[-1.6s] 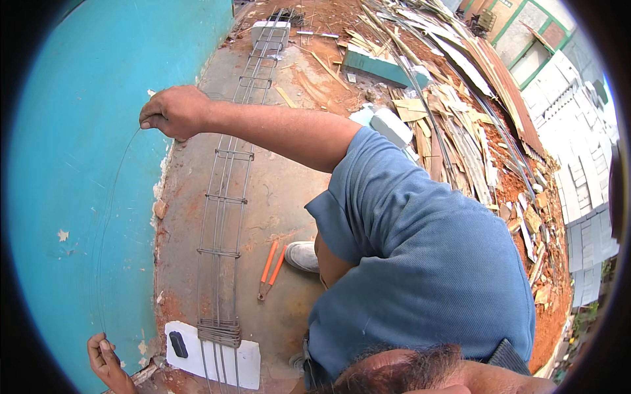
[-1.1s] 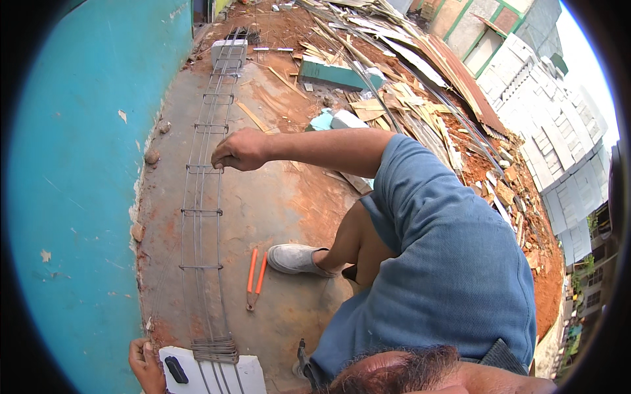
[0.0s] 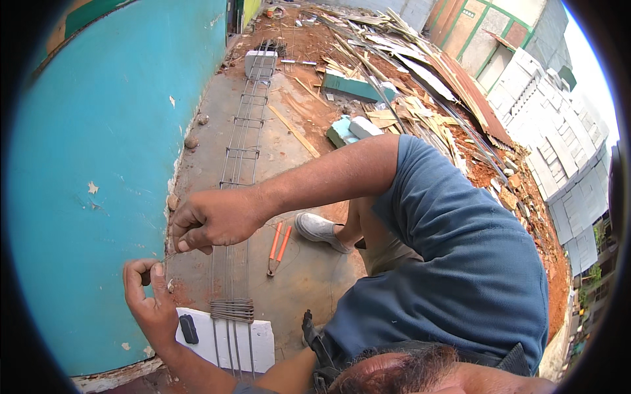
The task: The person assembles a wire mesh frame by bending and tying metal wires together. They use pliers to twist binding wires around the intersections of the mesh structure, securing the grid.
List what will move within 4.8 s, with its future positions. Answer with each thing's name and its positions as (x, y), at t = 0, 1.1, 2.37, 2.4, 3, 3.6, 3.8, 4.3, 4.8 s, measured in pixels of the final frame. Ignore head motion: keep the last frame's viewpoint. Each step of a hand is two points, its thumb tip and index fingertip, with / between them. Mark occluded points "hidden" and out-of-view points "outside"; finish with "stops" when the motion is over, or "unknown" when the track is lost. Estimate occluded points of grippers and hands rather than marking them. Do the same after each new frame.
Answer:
thin binding wire: (167, 246) (264, 240) (244, 269) (244, 269) (220, 276) (194, 256) (195, 240) (189, 196) (212, 244)
left hand: (154, 266)/(154, 271) (225, 246)/(218, 237) (209, 283)/(206, 273) (208, 283)/(205, 273) (152, 359)/(152, 350) outside outside (156, 323)/(151, 317) (196, 264)/(192, 256)
right hand: (181, 251)/(188, 253) (289, 239)/(291, 241) (279, 268)/(281, 269) (279, 268)/(281, 269) (260, 234)/(261, 233) (250, 163)/(248, 162) (250, 143)/(247, 144) (243, 177)/(234, 182) (245, 231)/(239, 238)

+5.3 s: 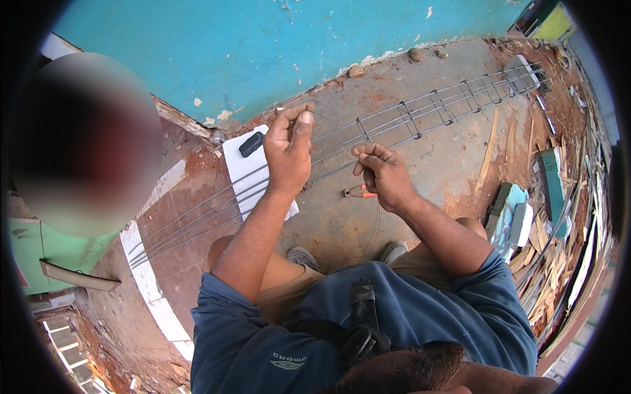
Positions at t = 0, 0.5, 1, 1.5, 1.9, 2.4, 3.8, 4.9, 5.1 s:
thin binding wire: (335, 126) (328, 133) (328, 134) (278, 203) (282, 159) (284, 154) (385, 106) (363, 139) (361, 143)
left hand: (307, 116)/(311, 109) (303, 116)/(307, 114) (293, 111)/(300, 113) (189, 105)/(196, 100) (177, 122)/(184, 118) (178, 117)/(187, 113) (316, 110)/(290, 111) (311, 94)/(333, 105) (308, 88)/(328, 105)
right hand: (363, 156)/(354, 154) (359, 164)/(350, 162) (358, 162)/(350, 162) (353, 178)/(347, 177) (379, 147)/(376, 148) (383, 148)/(380, 142) (452, 102)/(454, 100) (372, 161)/(376, 156) (367, 162)/(370, 168)

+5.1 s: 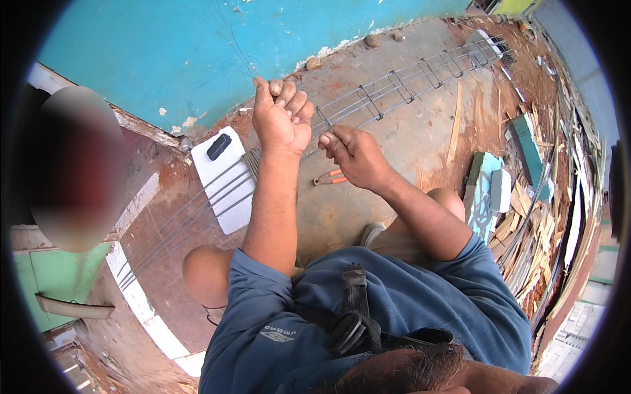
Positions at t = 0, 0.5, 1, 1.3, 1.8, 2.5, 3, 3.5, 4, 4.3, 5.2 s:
thin binding wire: (314, 122) (311, 122) (311, 127) (315, 127) (311, 127) (278, 157) (271, 155) (288, 129) (287, 138) (295, 133) (301, 149)
left hand: (257, 79)/(276, 91) (256, 71)/(273, 91) (262, 71)/(279, 93) (263, 77)/(280, 97) (265, 77)/(282, 100) (213, 94)/(226, 103) (204, 101)/(215, 109) (212, 100)/(222, 107) (206, 98)/(218, 108) (196, 98)/(209, 110) (199, 121)/(206, 131)
right hand: (322, 140)/(327, 147) (330, 134)/(322, 156) (321, 148)/(334, 152) (320, 154)/(332, 166) (328, 139)/(320, 144) (324, 188)/(325, 197) (323, 192)/(322, 203) (360, 157)/(353, 166) (363, 187)/(355, 194) (360, 166)/(354, 169) (389, 186)/(385, 195)

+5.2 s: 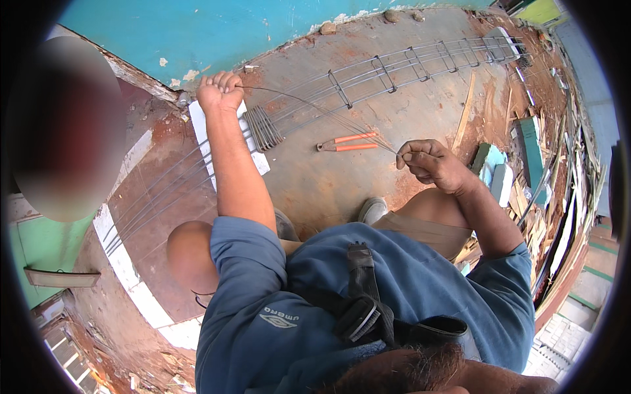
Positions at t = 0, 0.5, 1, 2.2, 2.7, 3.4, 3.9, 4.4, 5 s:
thin binding wire: (317, 106) (345, 83) (324, 58) (333, 67) (346, 79) (355, 75) (354, 92) (347, 50) (328, 148)
left hand: (205, 71)/(212, 81) (270, 41)/(288, 50) (306, 49)/(343, 70) (307, 32)/(328, 63) (319, 44)/(339, 72) (286, 23)/(308, 27) (275, 13)/(285, 8) outside (263, 131)/(244, 96)
right hand: (408, 157)/(402, 166) (414, 141)/(405, 148) (389, 139)/(381, 144) (402, 122)/(390, 132) (410, 111)/(400, 121) (400, 136)/(397, 141) (404, 144)/(403, 145) (372, 70)/(357, 68) (295, 129)/(298, 127)

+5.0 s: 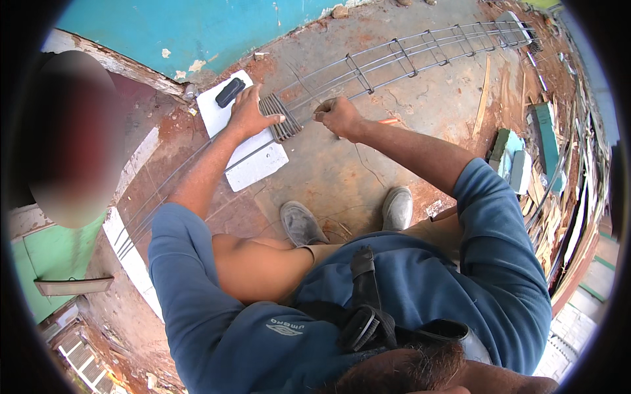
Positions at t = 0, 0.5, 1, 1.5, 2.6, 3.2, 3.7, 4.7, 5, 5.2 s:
thin binding wire: (350, 136) (325, 128) (331, 125) (356, 100) (346, 149) (343, 142) (337, 135) (327, 118) stops
rectangular steel stirrup: (301, 85) (305, 98) (304, 94) (310, 97) stops
left hand: (279, 121)/(255, 84) (294, 130)/(274, 90) (313, 108)/(306, 110) (319, 109)/(315, 111) (320, 110)/(312, 111) (319, 111)/(305, 110) (318, 111)/(310, 111) stops
right hand: (314, 117)/(316, 115) (307, 119)/(309, 118) (313, 114)/(311, 115) (358, 103)/(354, 101) (343, 152)/(342, 154) (341, 144)/(339, 145) (336, 139)/(333, 139) (322, 114)/(325, 123) stops

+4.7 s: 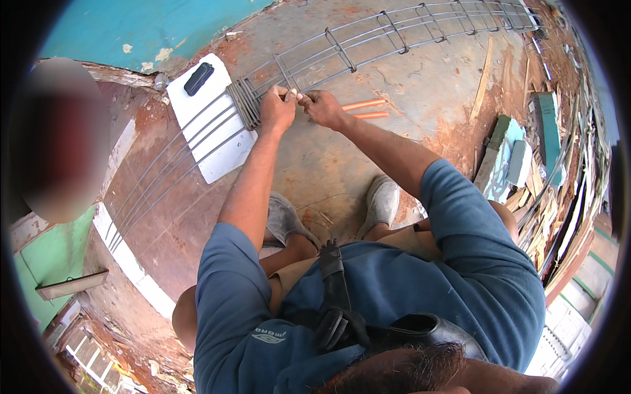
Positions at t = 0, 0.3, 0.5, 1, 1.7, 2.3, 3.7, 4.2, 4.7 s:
thin binding wire: (304, 99) (303, 99) (303, 99) (301, 98) (297, 98) (300, 96) (301, 95) (306, 102) (305, 113)
left hand: (295, 92)/(287, 96) (295, 91)/(288, 97) (296, 91)/(288, 96) (295, 92)/(287, 97) (293, 92)/(286, 97) (295, 93)/(287, 97) (298, 102)/(291, 100) (299, 100)/(291, 101) (295, 109)/(295, 102)
right hand: (298, 96)/(303, 105) (298, 97)/(303, 105) (298, 97)/(302, 106) (297, 95)/(303, 106) (294, 96)/(298, 112) (306, 101)/(305, 99) (308, 103)/(307, 94) (311, 114)/(307, 101) (313, 127)/(310, 119)

